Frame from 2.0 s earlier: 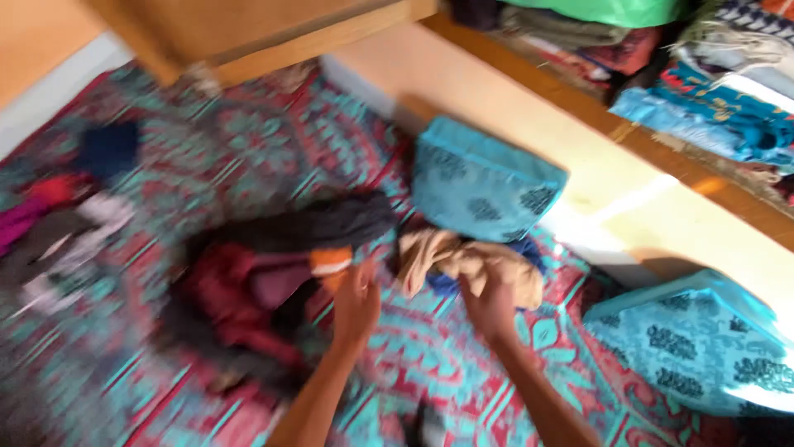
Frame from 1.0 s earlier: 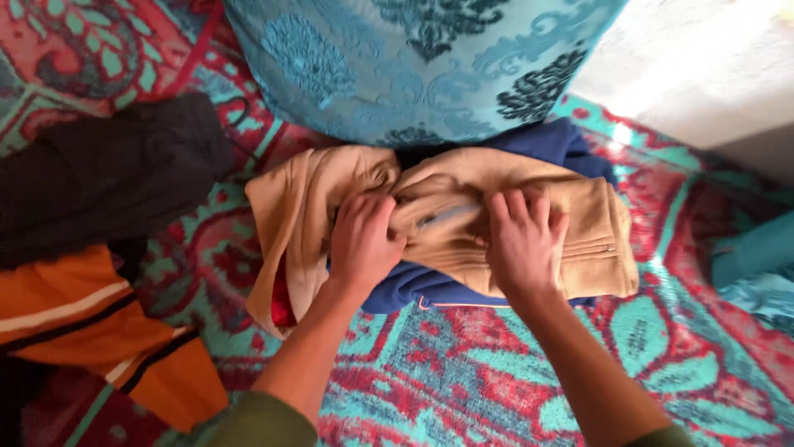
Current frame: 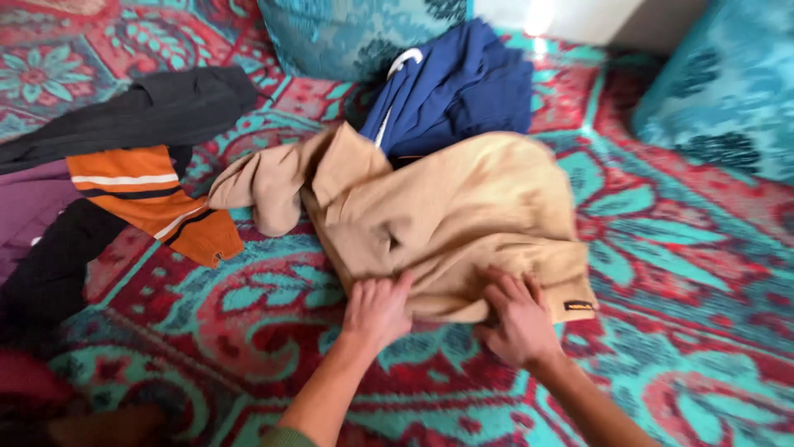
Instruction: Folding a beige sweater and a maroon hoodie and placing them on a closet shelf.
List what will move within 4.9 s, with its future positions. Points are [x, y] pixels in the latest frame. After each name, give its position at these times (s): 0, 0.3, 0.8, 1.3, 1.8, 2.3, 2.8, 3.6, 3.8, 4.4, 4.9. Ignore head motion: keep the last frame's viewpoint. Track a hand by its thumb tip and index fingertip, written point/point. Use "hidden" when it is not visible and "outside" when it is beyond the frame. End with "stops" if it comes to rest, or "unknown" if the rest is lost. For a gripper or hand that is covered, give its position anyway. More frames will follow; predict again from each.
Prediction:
beige sleeveless zip hoodie: [434, 230] [526, 331] [531, 340] [522, 421] [527, 395] [476, 398] [463, 440] outside outside outside [484, 413]
left hand: [399, 316]/[408, 278] [499, 439]/[517, 414] [436, 370]/[443, 317] outside [345, 301]/[318, 301] [238, 327]/[240, 321] [198, 377]/[208, 380] outside outside [334, 349]/[327, 353] [355, 260]/[353, 258]
right hand: [480, 335]/[486, 307] outside/[617, 432] outside/[619, 367] outside outside outside outside outside outside [654, 373]/[639, 314] [672, 317]/[678, 282]

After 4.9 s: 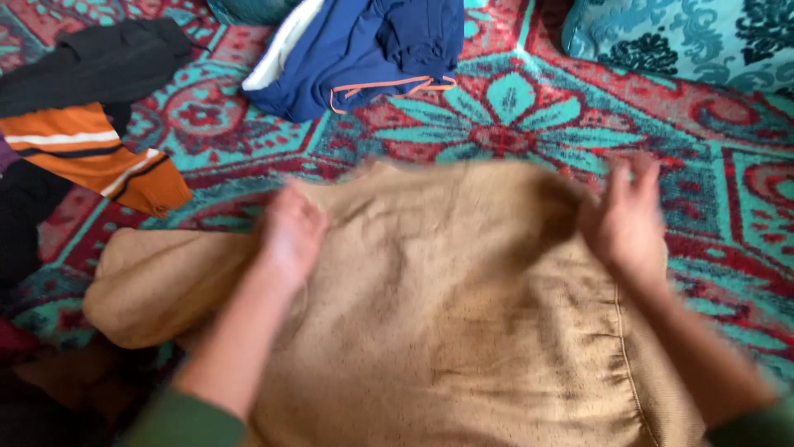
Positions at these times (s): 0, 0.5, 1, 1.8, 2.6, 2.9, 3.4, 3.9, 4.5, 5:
beige sleeveless zip hoodie: [428, 310] [425, 356] [409, 356] [432, 379] [416, 394] [431, 374] [415, 339] [420, 298] [412, 292] [408, 302]
left hand: [297, 187]/[298, 189] [372, 410]/[357, 368] outside [301, 423]/[272, 416] outside/[340, 416] [271, 411]/[247, 374] [308, 294]/[306, 270] [305, 203]/[289, 191] [349, 226]/[344, 196] [431, 248]/[422, 214]
right hand: [596, 208]/[601, 174] [561, 427]/[574, 380] outside outside outside/[439, 416] outside/[489, 403] [566, 316]/[572, 289] [577, 228]/[573, 205] [461, 244]/[479, 208] [544, 229]/[557, 197]

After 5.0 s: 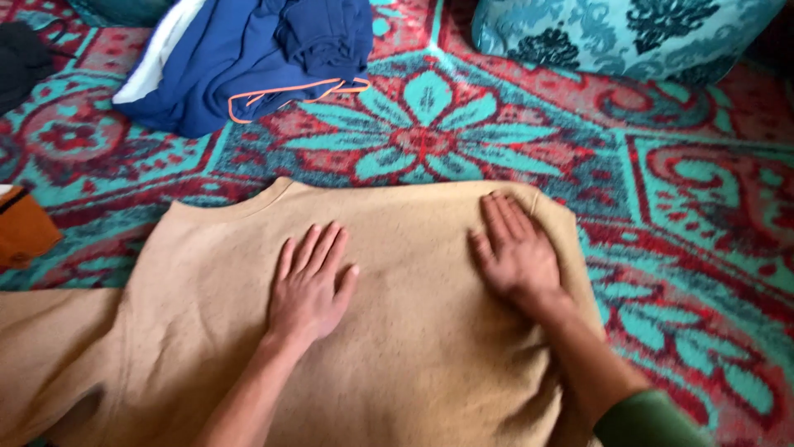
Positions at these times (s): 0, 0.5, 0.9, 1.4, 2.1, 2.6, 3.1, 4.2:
beige sleeveless zip hoodie: [335, 335] [367, 369] [358, 388] [299, 373] [345, 386] [336, 410] [323, 409] [328, 360]
left hand: [355, 272]/[344, 234] [235, 320]/[221, 283] [157, 405]/[141, 380] outside [174, 394]/[153, 353] outside outside outside
right hand: [470, 236]/[480, 202] [464, 330]/[484, 283] outside/[342, 384] [287, 407]/[300, 343] [452, 421]/[469, 362] outside outside outside

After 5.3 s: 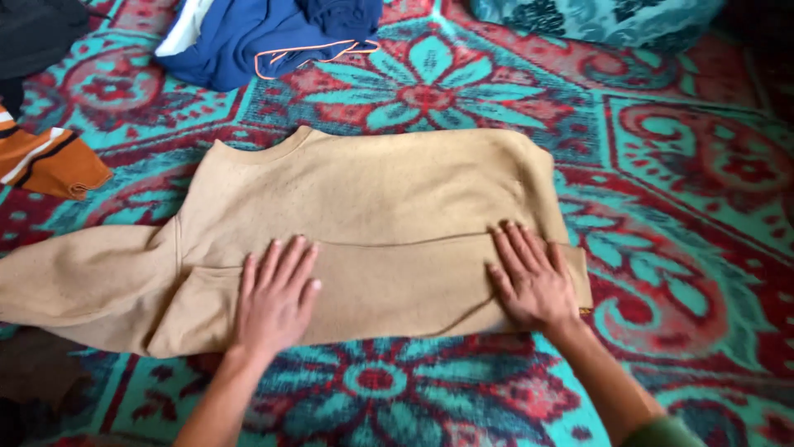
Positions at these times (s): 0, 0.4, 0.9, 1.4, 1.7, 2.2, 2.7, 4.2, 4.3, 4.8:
beige sleeveless zip hoodie: [360, 242] [355, 229] [352, 231] [371, 305] [384, 300] [387, 302] [380, 307] [380, 337] [378, 332] [360, 337]
left hand: [321, 285]/[318, 249] [218, 347]/[201, 360] [218, 319]/[217, 330] [293, 394]/[275, 357] [289, 343]/[284, 310] [306, 209]/[303, 175] [299, 219]/[293, 220] [145, 311]/[88, 274] [134, 313]/[94, 301] [320, 301]/[326, 271]
right hand: [486, 265]/[492, 226] [535, 325]/[543, 325] [541, 285]/[548, 294] [529, 368]/[564, 345] [501, 329]/[516, 287] [520, 202]/[509, 166] [554, 209]/[552, 196] [393, 335]/[393, 293] stops

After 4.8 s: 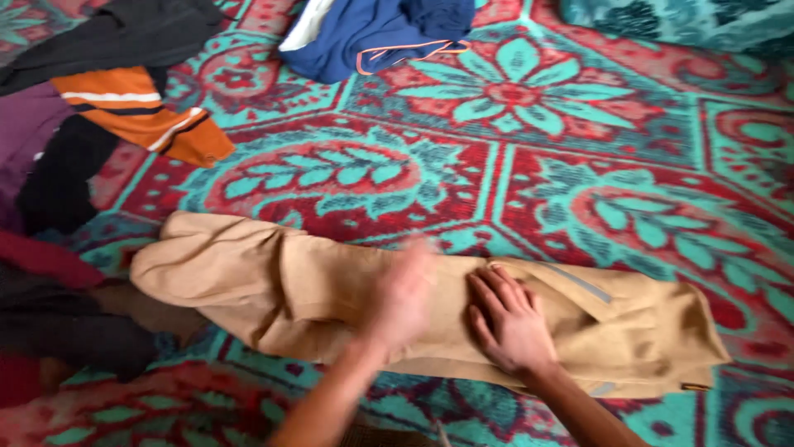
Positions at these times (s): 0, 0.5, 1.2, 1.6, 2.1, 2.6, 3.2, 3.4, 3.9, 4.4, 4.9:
beige sleeveless zip hoodie: [440, 313] [402, 310] [382, 302] [408, 308] [375, 299] [350, 298] [346, 295] [353, 300] [469, 300] [401, 287] [398, 283]
left hand: [409, 273]/[419, 246] [332, 279]/[326, 239] [460, 303]/[454, 267] [547, 302]/[550, 266] [460, 251]/[507, 251] [432, 280]/[425, 243] [455, 296]/[441, 261] [445, 297]/[440, 272] [482, 289]/[495, 277] [423, 263]/[396, 232] [434, 269]/[428, 235]
right hand: [472, 311]/[472, 276] [496, 313]/[499, 283] [651, 337]/[690, 332] [690, 344]/[691, 333] [515, 335]/[535, 267] [471, 290]/[482, 250] [532, 298]/[530, 298] [503, 305]/[515, 296] [637, 294]/[660, 285] [442, 285]/[452, 247] [445, 271]/[440, 239]

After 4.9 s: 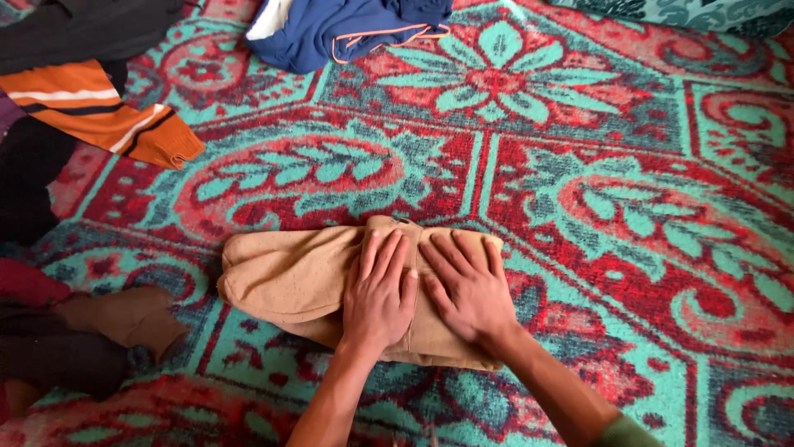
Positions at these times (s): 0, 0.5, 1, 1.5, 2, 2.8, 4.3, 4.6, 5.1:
beige sleeveless zip hoodie: [378, 292] [393, 298] [360, 290] [415, 246] [417, 241] [417, 238] [419, 245] [417, 246] [412, 238]
left hand: [415, 275]/[408, 240] [405, 290]/[401, 287] [212, 262]/[316, 209] [369, 258]/[371, 232] [387, 273]/[417, 244] [432, 267]/[403, 222] [424, 324]/[373, 253] [377, 180]/[364, 176] [358, 146]/[353, 152]
right hand: [427, 277]/[421, 243] [454, 309]/[464, 296] [413, 378]/[373, 343] [426, 304]/[424, 267] [412, 284]/[414, 267] [418, 291]/[413, 286] [427, 304]/[418, 293] [414, 200]/[426, 193] [431, 151]/[453, 152]

